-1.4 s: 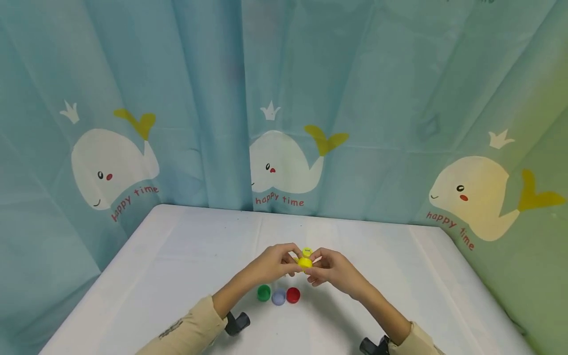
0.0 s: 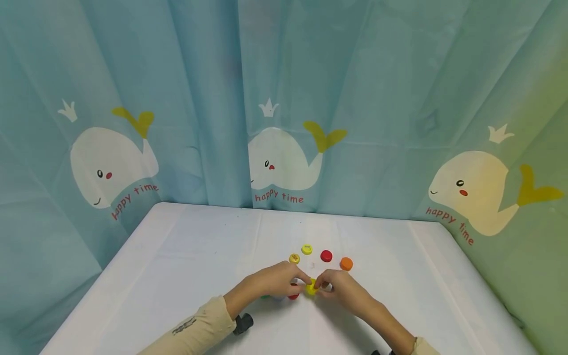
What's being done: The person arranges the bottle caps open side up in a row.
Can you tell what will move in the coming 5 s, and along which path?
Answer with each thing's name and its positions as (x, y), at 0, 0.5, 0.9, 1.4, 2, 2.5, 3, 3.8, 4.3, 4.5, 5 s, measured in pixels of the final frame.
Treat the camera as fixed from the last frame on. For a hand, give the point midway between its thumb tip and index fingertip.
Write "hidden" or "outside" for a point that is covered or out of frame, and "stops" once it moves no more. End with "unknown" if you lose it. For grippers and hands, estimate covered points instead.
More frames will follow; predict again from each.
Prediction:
golden yellow bottle cap: (295, 258) (295, 258) (295, 258) (295, 258) (295, 258) (294, 259) (292, 260) (303, 254) (310, 253) (314, 258) (323, 278)
left hand: (308, 290) (305, 297) (306, 295) (298, 267) (287, 265) (288, 264) (289, 266) (301, 259) (309, 259) (313, 261) (320, 280)
right hand: (316, 293) (314, 300) (313, 301) (314, 275) (300, 263) (296, 262) (294, 263) (302, 258) (310, 259) (315, 263) (324, 284)

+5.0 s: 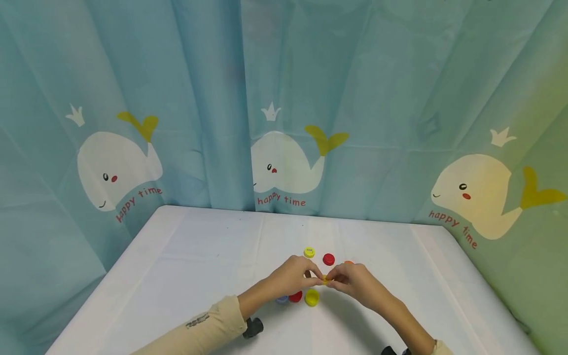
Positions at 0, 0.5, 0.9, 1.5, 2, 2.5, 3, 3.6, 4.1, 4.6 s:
golden yellow bottle cap: (325, 281) (329, 294) (328, 301) stops
left hand: (322, 283) (324, 294) (323, 301) (322, 300) (310, 270) (308, 253) (304, 254) (305, 255) (306, 251) (313, 255)
right hand: (327, 287) (334, 302) (330, 309) (329, 308) (332, 287) (321, 257) (311, 255) (309, 256) (309, 254) (315, 255)

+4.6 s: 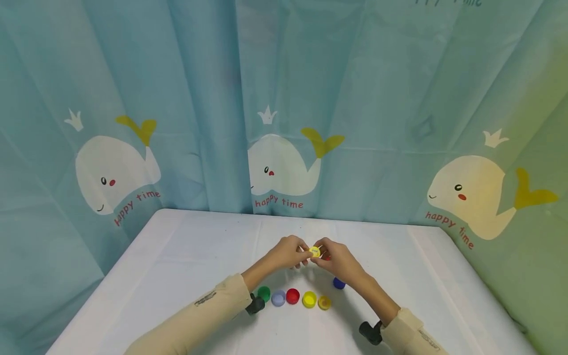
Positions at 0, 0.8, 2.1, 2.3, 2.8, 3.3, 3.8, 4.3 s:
light yellow bottle cap: (315, 252) (325, 264) (332, 279) (333, 279) (337, 292) (337, 304) stops
left hand: (310, 256) (321, 266) (329, 282) (330, 284) (334, 298) (332, 308) (330, 310) (330, 299)
right hand: (312, 257) (326, 270) (334, 286) (335, 289) (342, 301) (341, 311) (341, 313) (346, 303)

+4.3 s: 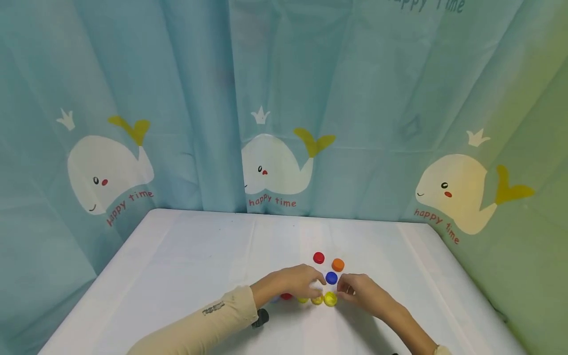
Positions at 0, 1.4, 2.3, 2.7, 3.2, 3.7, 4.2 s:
red bottle cap: (319, 257) (319, 257) (319, 256) (321, 252) (328, 248) (332, 243) (335, 246)
left hand: (322, 293) (313, 258) (316, 263) (318, 253) (327, 247) (331, 245) (333, 248)
right hand: (338, 297) (324, 260) (318, 260) (319, 256) (325, 250) (333, 246) (337, 251)

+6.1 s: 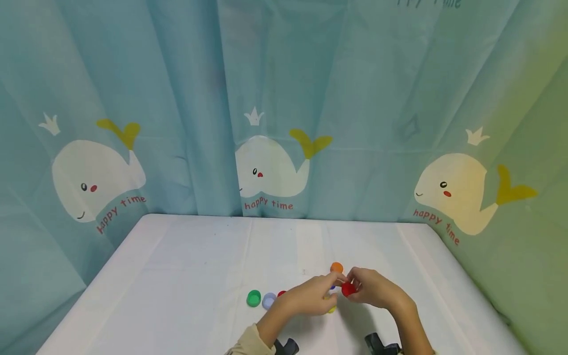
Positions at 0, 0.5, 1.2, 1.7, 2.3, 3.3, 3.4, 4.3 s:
red bottle cap: (349, 289) (348, 300) (344, 304) stops
left hand: (342, 291) (342, 302) (340, 304) (344, 305) (335, 290) (327, 267) (327, 265) (332, 266)
right hand: (348, 294) (348, 305) (346, 310) (344, 305) (344, 282) (345, 276) (343, 274) (337, 271)

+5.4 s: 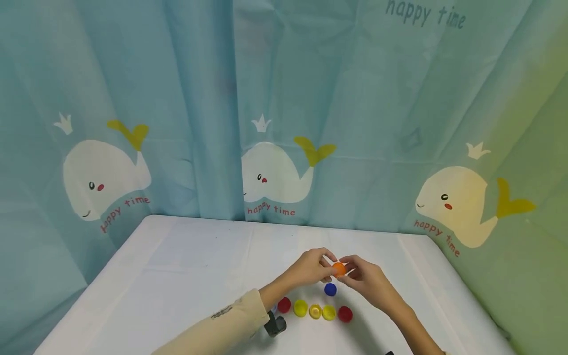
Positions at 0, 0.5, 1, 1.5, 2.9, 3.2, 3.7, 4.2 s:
orange bottle cap: (339, 268) (351, 281) (360, 291) (364, 306) (363, 319) stops
left hand: (338, 269) (349, 282) (357, 292) (355, 312) (350, 312) (336, 282) (326, 287) (327, 290)
right hand: (338, 272) (351, 286) (360, 297) (367, 317) (365, 329) (353, 305) (335, 291) (330, 291)

